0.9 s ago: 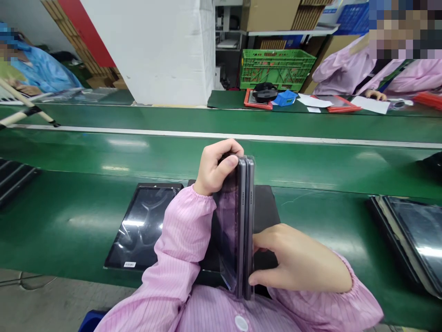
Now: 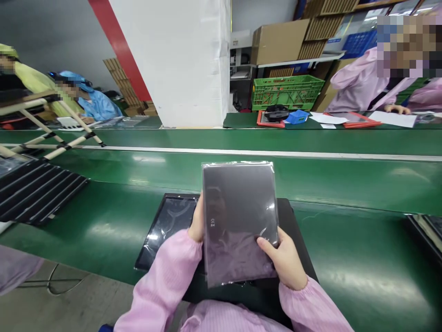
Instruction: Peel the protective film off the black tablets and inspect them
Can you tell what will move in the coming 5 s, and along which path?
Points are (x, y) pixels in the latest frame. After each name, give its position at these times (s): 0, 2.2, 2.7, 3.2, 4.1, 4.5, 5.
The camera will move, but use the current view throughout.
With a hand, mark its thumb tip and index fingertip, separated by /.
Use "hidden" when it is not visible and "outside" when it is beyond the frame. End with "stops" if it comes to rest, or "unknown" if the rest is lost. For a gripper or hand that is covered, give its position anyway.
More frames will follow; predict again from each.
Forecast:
grey-backed tablet with protective film: (240, 222) hidden hidden hidden (294, 228) (288, 240) (290, 235)
grey-backed tablet with protective film: hidden hidden hidden hidden (226, 227) (198, 214) (211, 217)
right hand: (254, 234)/(254, 224) (198, 309)/(211, 309) (200, 301)/(213, 306) (235, 254)/(236, 259) (350, 254)/(342, 250) (292, 288)/(276, 273) (297, 284)/(281, 272)

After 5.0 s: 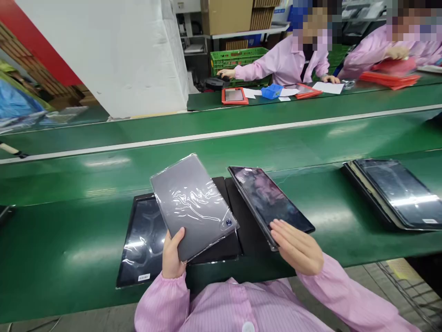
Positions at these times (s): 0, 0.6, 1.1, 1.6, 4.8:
grey-backed tablet with protective film: (269, 203) (270, 209) (262, 206) (261, 205) (252, 198)
grey-backed tablet with protective film: (193, 207) (199, 204) (198, 206) (199, 207) (201, 201)
left hand: (183, 225)/(179, 217) (187, 226)/(183, 220) (185, 229)/(181, 224) (186, 234)/(182, 225) (185, 221)/(187, 223)
right hand: (280, 242)/(266, 238) (267, 252)/(253, 244) (258, 249)/(244, 240) (252, 239)/(247, 235) (215, 201)/(217, 207)

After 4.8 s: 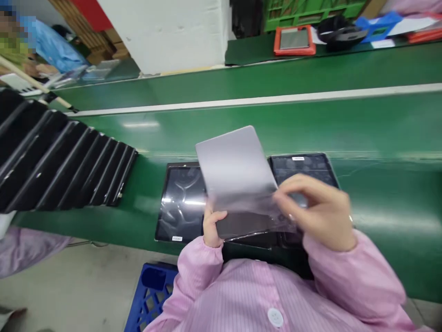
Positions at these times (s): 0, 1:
grey-backed tablet with protective film: (240, 184) (231, 205)
left hand: (221, 203)/(221, 204) (210, 209)/(214, 198)
right hand: (274, 194)/(276, 203) (293, 229)/(269, 201)

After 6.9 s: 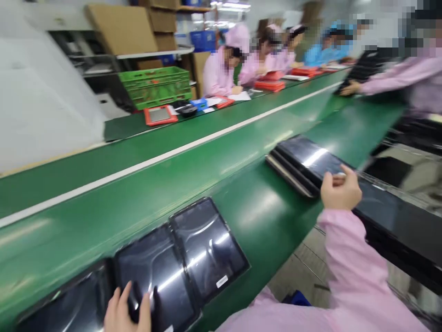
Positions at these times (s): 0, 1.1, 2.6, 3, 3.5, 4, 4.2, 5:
left hand: (148, 296)/(130, 278) (137, 328)/(114, 314) (136, 318)/(127, 300) (132, 315)/(120, 307) (131, 311)/(118, 302) (131, 311)/(118, 307) (131, 312)/(134, 311) (106, 318)/(136, 293)
right hand: (317, 176)/(323, 171) (193, 223)/(190, 199) (169, 238)/(165, 241) (168, 287)/(154, 318) (176, 322)/outside (153, 228)/(142, 232) (152, 227)/(143, 227) (156, 221)/(147, 218)

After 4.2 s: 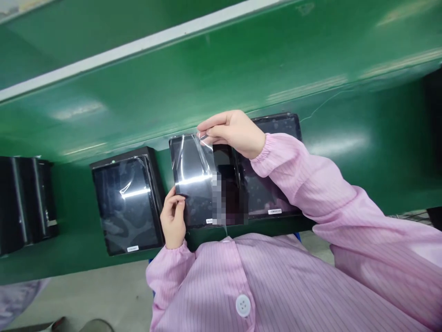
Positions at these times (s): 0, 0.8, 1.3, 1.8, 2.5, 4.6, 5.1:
left hand: (181, 200)/(183, 200) (163, 198)/(185, 189) (155, 196)/(178, 189) (182, 200)/(182, 183) (234, 193)/(228, 174) unknown
right hand: (208, 134)/(198, 129) (210, 129)/(200, 120) (211, 127)/(203, 120) (246, 109)/(240, 93) (297, 122)/(294, 126) (314, 181)/(304, 151) (304, 165)/(299, 160)

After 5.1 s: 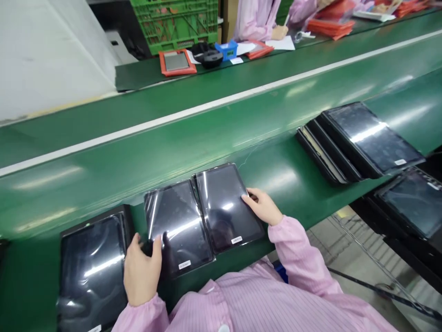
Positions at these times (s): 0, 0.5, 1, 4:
grey-backed tablet with protective film: (229, 207) (228, 207) (209, 225) hidden
grey-backed tablet with protective film: (178, 229) (177, 228) (170, 235) hidden
right hand: (243, 194)/(241, 191) (240, 191)/(247, 186) (218, 205)/(220, 199) unknown

